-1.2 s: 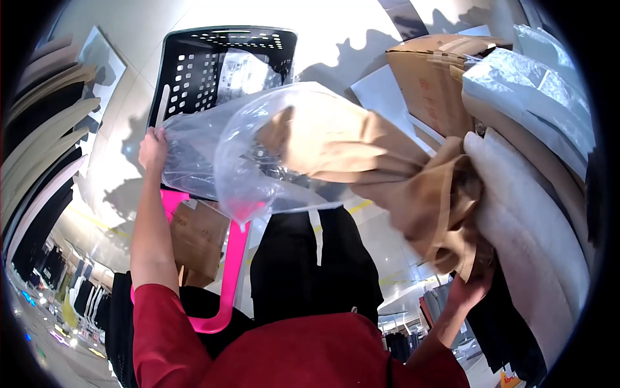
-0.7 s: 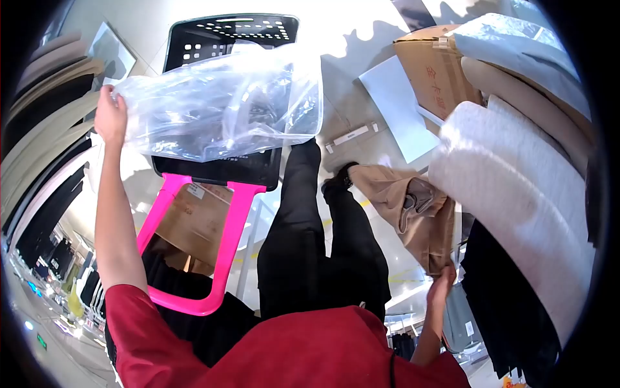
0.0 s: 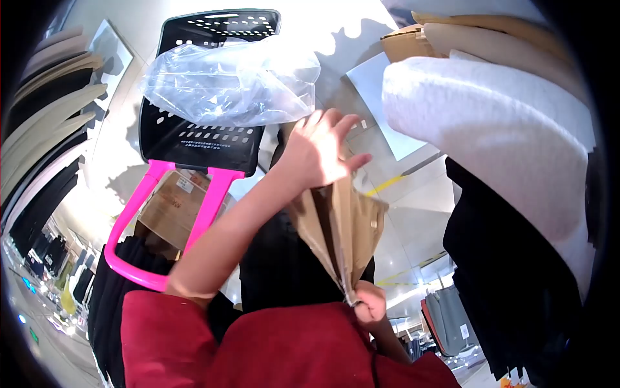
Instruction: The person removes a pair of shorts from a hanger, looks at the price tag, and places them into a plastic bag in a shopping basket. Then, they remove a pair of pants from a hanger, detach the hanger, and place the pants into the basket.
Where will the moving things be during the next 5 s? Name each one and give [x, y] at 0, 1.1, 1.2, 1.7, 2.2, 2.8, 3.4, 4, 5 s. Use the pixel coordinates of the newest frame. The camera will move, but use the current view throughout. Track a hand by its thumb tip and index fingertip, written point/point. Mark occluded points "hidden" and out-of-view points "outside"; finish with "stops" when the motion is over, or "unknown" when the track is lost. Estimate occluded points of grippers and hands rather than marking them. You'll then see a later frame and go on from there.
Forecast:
tan pants: [337, 221] [342, 208] [332, 200] [321, 208] [340, 267] [388, 379] outside outside outside
white clip hanger: [337, 128] [337, 128] [335, 128] [335, 137] [359, 203] outside outside outside outside
left hand: [363, 158]/[354, 119] [329, 242]/[331, 236] [325, 239]/[329, 229] [324, 240]/[327, 233] [342, 309]/[344, 298] [377, 372]/[385, 360] outside outside outside
right hand: [357, 301]/[359, 302] [358, 134]/[353, 125] [354, 129]/[348, 122] [351, 149]/[355, 144] [368, 214]/[364, 216] outside/[399, 387] [420, 384]/[423, 372] outside outside

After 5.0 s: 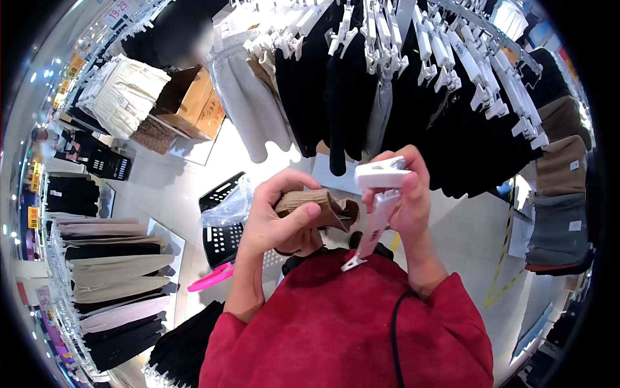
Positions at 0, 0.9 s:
tan pants: [312, 215] [323, 198]
white clip hanger: [376, 218] [374, 204]
left hand: [319, 208]/[314, 186] [323, 165]/[315, 157]
right hand: [413, 176]/[386, 165] [356, 173]/[354, 167]

